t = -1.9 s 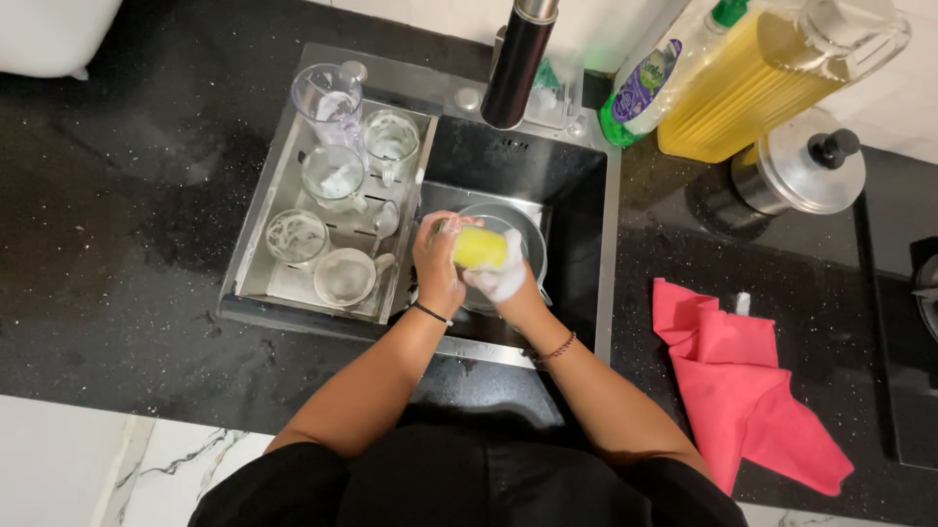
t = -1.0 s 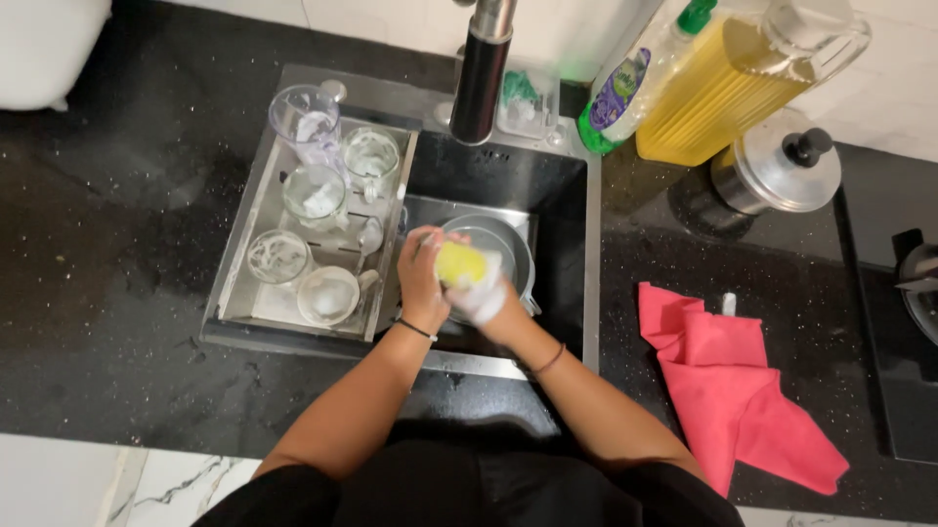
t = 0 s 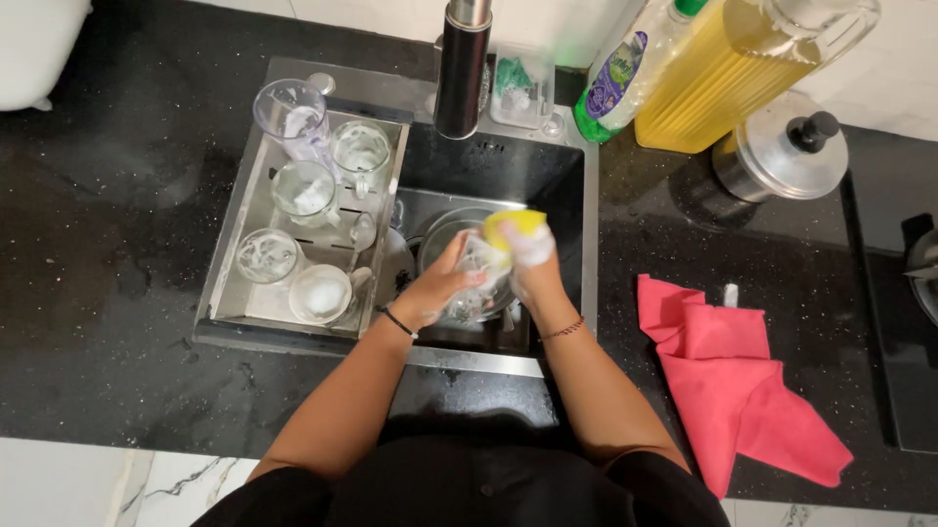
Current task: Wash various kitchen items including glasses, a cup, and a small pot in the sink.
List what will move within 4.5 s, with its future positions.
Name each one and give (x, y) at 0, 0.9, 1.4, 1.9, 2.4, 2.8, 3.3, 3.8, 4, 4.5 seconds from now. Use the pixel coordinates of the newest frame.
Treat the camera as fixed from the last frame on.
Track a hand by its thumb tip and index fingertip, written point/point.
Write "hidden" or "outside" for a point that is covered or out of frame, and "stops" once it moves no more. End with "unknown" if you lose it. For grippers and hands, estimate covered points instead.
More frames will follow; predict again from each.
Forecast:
yellow sponge: (514, 228) (489, 239) (493, 246) (477, 255) (497, 249) (505, 240) (429, 319) (456, 251) (466, 215) (430, 300)
small clear drinking glass: (481, 263) (456, 270) (463, 279) (464, 274) (464, 283) (468, 281) (442, 248) (433, 246) (448, 254) (418, 235)
left hand: (483, 275)/(487, 233) (432, 228)/(459, 221) (434, 230)/(478, 240) (466, 248)/(472, 241) (449, 238)/(465, 229) (462, 243)/(473, 235) (435, 233)/(459, 237) (431, 229)/(444, 220) (438, 230)/(445, 220) (396, 220)/(412, 213)
right hand: (496, 231)/(492, 226) (463, 257)/(473, 221) (473, 264)/(476, 234) (469, 257)/(472, 238) (473, 262)/(483, 230) (481, 255)/(486, 228) (447, 307)/(418, 284) (437, 265)/(441, 214) (451, 230)/(449, 193) (423, 299)/(412, 277)

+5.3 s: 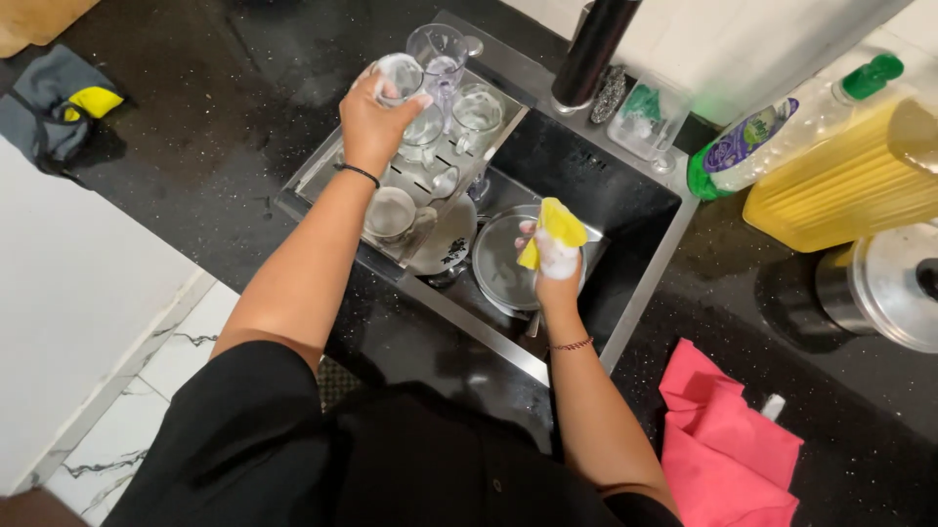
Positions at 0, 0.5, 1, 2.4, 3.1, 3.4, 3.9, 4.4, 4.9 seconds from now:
yellow sponge: (554, 228) (553, 226) (555, 224) hidden (575, 196) (595, 233) (553, 248) (553, 261) (492, 240)
small clear drinking glass: (397, 79) (409, 100) stops
tall purple-tinted clear mug: hidden hidden hidden hidden (547, 171) (552, 193) (501, 214) (490, 226) (493, 252)
left hand: (425, 98)/(387, 104) (432, 126)/(399, 118) (431, 133)/(398, 126) (509, 260)/(501, 257) (508, 260)/(505, 256) (504, 242)/(502, 189) (497, 234)/(486, 180) (473, 197)/(487, 200) (492, 219)/(506, 220)
right hand: (541, 228)/(543, 209) (539, 228)/(538, 207) (540, 226)/(539, 208) (486, 190)/(492, 186) (560, 192)/(565, 186) (578, 230)/(569, 229) (535, 244)/(529, 240) (542, 258)/(584, 256) (486, 278)/(504, 237)

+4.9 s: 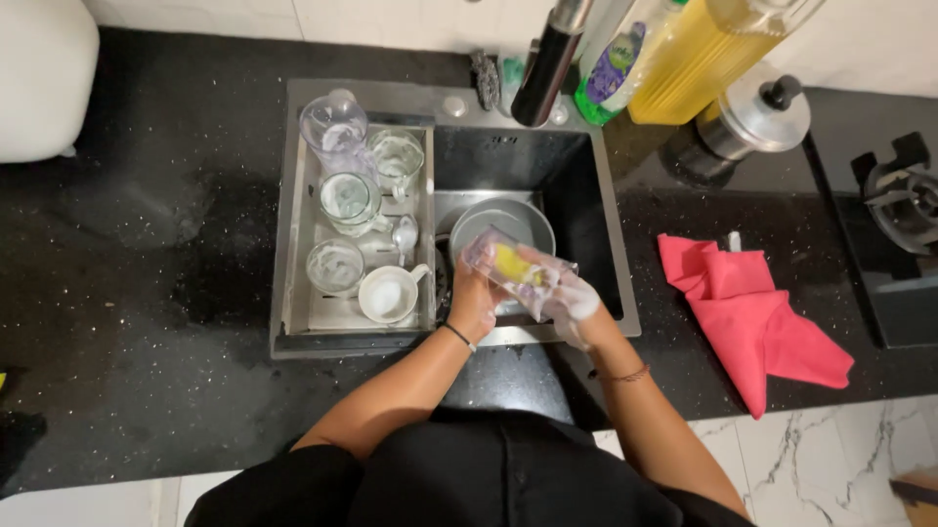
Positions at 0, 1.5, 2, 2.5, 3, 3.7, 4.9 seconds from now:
yellow sponge: (514, 265) (488, 267) (478, 275) (488, 277) (491, 260) (493, 265) (480, 274)
left hand: (490, 247)/(486, 239) (475, 239)/(471, 235) (456, 238)/(467, 229) (467, 241)/(470, 227) (453, 242)/(461, 231) (480, 238)/(487, 221) (449, 232)/(471, 234)
right hand: (535, 298)/(520, 256) (505, 299)/(502, 278) (501, 331)/(500, 292) (494, 329)/(492, 273) (517, 290)/(511, 270) (501, 309)/(506, 277) (504, 326)/(480, 277)

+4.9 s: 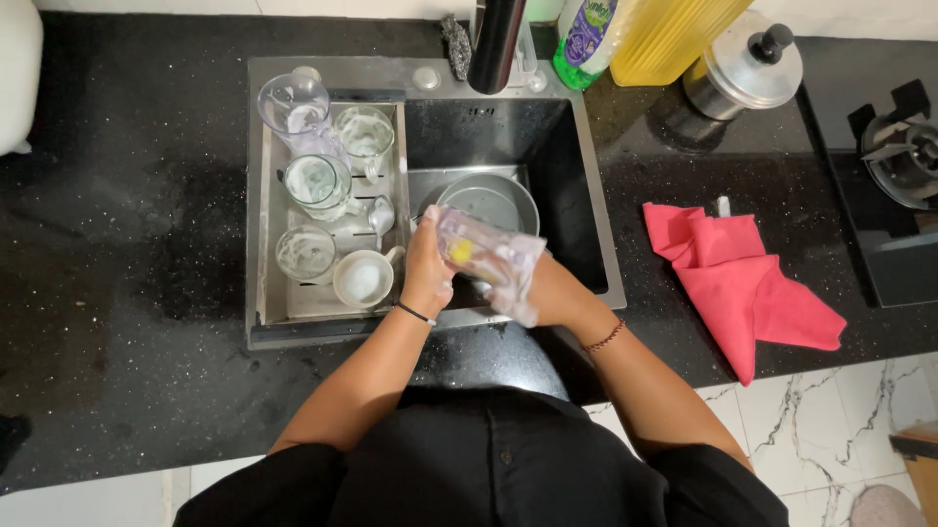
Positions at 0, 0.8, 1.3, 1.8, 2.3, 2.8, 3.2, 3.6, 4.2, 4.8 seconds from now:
yellow sponge: (462, 252) (482, 256) (500, 256) (583, 198) (487, 209) (500, 209) (498, 229) (540, 202) (530, 187) (525, 192)
tall purple-tinted clear mug: (490, 253) (494, 245) (491, 245) (499, 224) (480, 229) (476, 219) (480, 223) (499, 228) (489, 232) (472, 226)
left hand: (431, 211)/(454, 211) (437, 212)/(466, 217) (442, 219)/(466, 211) (452, 221)/(462, 220) (445, 223)/(463, 222) (434, 218)/(457, 204) (430, 220)/(443, 226) (477, 234)/(467, 211) (489, 260)/(491, 231) (464, 246)/(496, 224)
right hand: (489, 303)/(462, 255) (498, 286)/(489, 250) (509, 274)/(490, 236) (569, 195)/(577, 175) (475, 211)/(491, 170) (497, 208)/(524, 165) (497, 228)/(531, 187) (538, 199)/(541, 202) (538, 181)/(536, 148) (527, 192)/(531, 183)

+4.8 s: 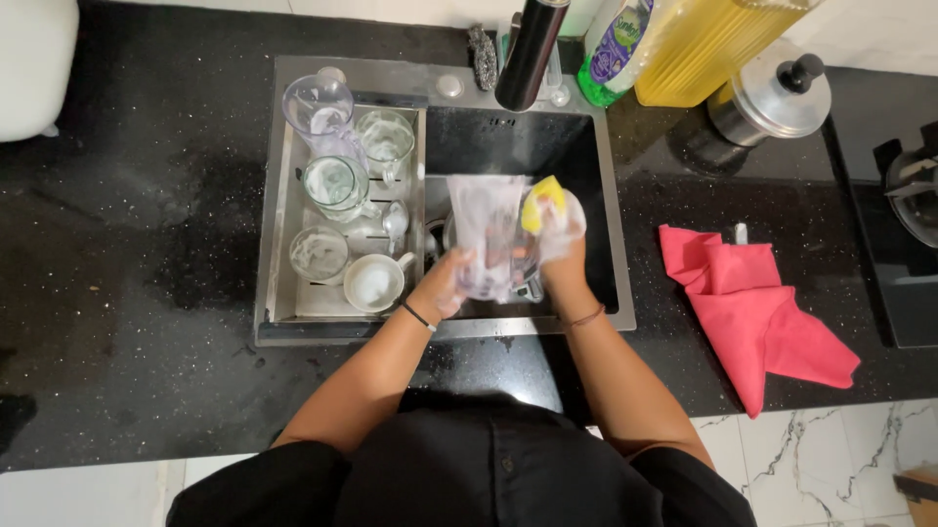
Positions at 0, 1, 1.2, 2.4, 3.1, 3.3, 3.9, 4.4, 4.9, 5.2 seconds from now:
yellow sponge: (542, 202) (484, 257) (477, 267) (480, 261) (533, 208) (511, 237) (481, 242) (457, 246) (473, 202) (503, 215)
tall purple-tinted clear mug: (487, 233) (449, 214) (455, 213) (459, 209) (503, 227) (513, 232) (528, 244) (414, 238) (303, 232) (227, 200)
left hand: (477, 252)/(511, 232) (450, 225)/(460, 205) (446, 217)/(469, 214) (463, 235)/(453, 203) (510, 265)/(484, 213) (518, 275)/(478, 200) (527, 292)/(508, 209) (433, 289)/(387, 215) (347, 274)/(253, 222) (256, 228)/(152, 189)
right hand: (545, 202)/(549, 193) (485, 264)/(488, 233) (470, 287)/(462, 266) (488, 280)/(484, 262) (531, 209)/(526, 183) (505, 252)/(513, 230) (522, 272)/(553, 263) (448, 255)/(447, 239) (468, 204)/(459, 201) (495, 213)/(489, 215)

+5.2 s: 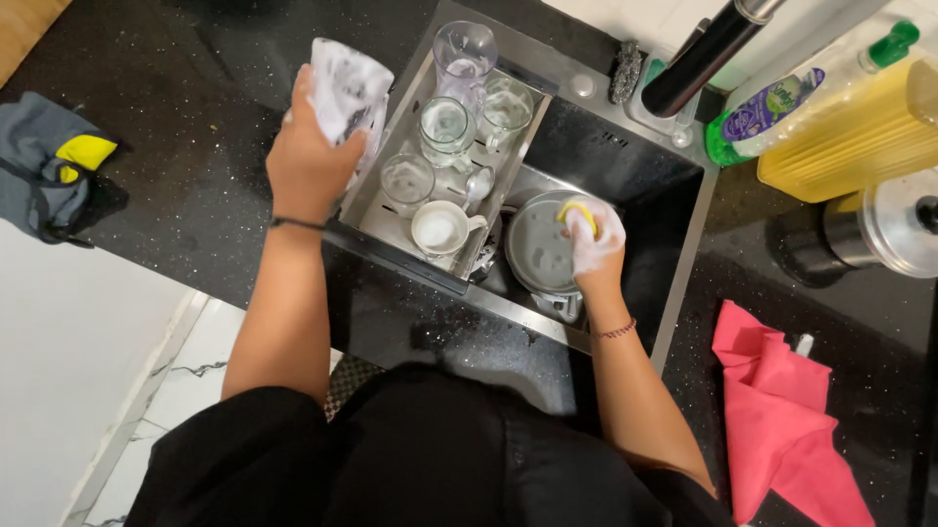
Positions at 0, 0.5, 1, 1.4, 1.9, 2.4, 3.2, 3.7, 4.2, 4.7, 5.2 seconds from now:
yellow sponge: (579, 218) (594, 225) (614, 237) (663, 258) (666, 241) (676, 223) (682, 238) stops
tall purple-tinted clear mug: (349, 102) (391, 99) (392, 107) (418, 124) (444, 168) stops
small gray pot: (553, 243) (553, 243) (553, 243) (553, 243) (553, 243) (557, 223) (550, 219) (557, 208) (564, 206) (573, 208) (587, 208)
left hand: (362, 134)/(299, 62) (395, 132)/(353, 70) (401, 137)/(356, 74) (424, 144)/(400, 89) (579, 236)/(566, 202) (533, 225)/(521, 227) (511, 224)/(507, 224) (519, 207)/(517, 204) (522, 201)/(519, 198) (532, 198)/(530, 200) (559, 188)/(554, 183)
right hand: (573, 213)/(566, 213) (589, 220)/(581, 221) (621, 224)/(613, 218) (683, 239)/(672, 232) (692, 217)/(674, 215) (707, 203)/(685, 201) (714, 213)/(692, 216) stops

